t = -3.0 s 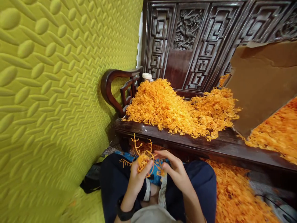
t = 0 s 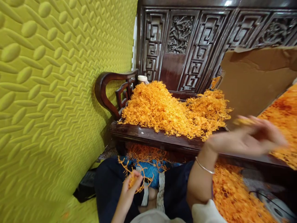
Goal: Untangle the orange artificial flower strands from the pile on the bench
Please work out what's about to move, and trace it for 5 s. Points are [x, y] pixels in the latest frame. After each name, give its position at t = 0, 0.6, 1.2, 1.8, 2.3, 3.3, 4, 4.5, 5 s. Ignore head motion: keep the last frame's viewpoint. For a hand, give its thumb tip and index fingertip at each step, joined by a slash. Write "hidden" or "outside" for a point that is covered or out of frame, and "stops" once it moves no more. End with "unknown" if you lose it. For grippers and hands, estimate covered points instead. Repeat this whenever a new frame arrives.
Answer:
orange artificial flower strand: [135, 177] [138, 161] [142, 166] [143, 165] [142, 161] [154, 159] [157, 178] [129, 174] [136, 165]
small orange flower piece: hidden hidden [159, 155] [184, 96] hidden hidden hidden hidden hidden
small orange flower piece: hidden hidden hidden hidden hidden hidden [169, 146] [193, 87] hidden
left hand: [141, 175]/[140, 180] [145, 165]/[141, 155] [153, 164]/[153, 167] [151, 168]/[146, 161] [150, 165]/[146, 156] [161, 167]/[159, 179] [154, 183]/[152, 198] [139, 180]/[142, 191] [148, 172]/[147, 173]

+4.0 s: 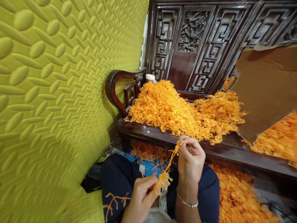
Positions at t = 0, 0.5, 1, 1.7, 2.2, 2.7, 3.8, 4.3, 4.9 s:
orange artificial flower strand: [163, 177] [136, 170] [143, 162] [141, 163] [149, 163] [144, 161] [147, 148] hidden hidden
small orange flower piece: [178, 147] [205, 87] hidden hidden hidden hidden hidden hidden hidden
small orange flower piece: hidden hidden hidden hidden [153, 152] [220, 87] hidden hidden hidden
left hand: [160, 182]/[158, 196] [145, 177]/[148, 188] [154, 171]/[153, 171] [149, 170]/[148, 169] [151, 165]/[149, 172] [139, 157]/[140, 162] [130, 149]/[133, 144] [132, 156]/[136, 153] [170, 157]/[174, 158]
right hand: [177, 143]/[180, 147] [208, 84]/[212, 83] [152, 159]/[143, 150] [150, 160]/[152, 159] [154, 150]/[159, 152] [220, 87]/[225, 91] [161, 147]/[160, 144] [166, 146]/[166, 144] [226, 133]/[225, 124]

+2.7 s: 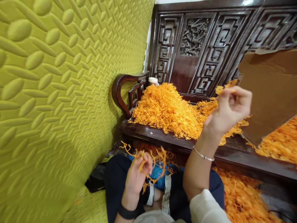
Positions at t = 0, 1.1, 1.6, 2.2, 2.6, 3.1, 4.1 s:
orange artificial flower strand: [148, 161] [150, 149] hidden hidden hidden hidden hidden
tangled clump of orange flower strands: [211, 109] [211, 109] [211, 109] [211, 109] [241, 101] [235, 89] [229, 91]
left hand: [143, 157]/[144, 162] [132, 150]/[136, 145] [135, 157]/[139, 154] [173, 159]/[176, 159] [211, 129]/[207, 118] [200, 131]/[194, 122] [202, 131]/[199, 117]
right hand: [220, 91]/[225, 95] [163, 148]/[162, 146] [169, 148]/[168, 146] [228, 136]/[228, 126] [241, 96]/[240, 98] [246, 68]/[249, 69] [236, 86]/[236, 87]

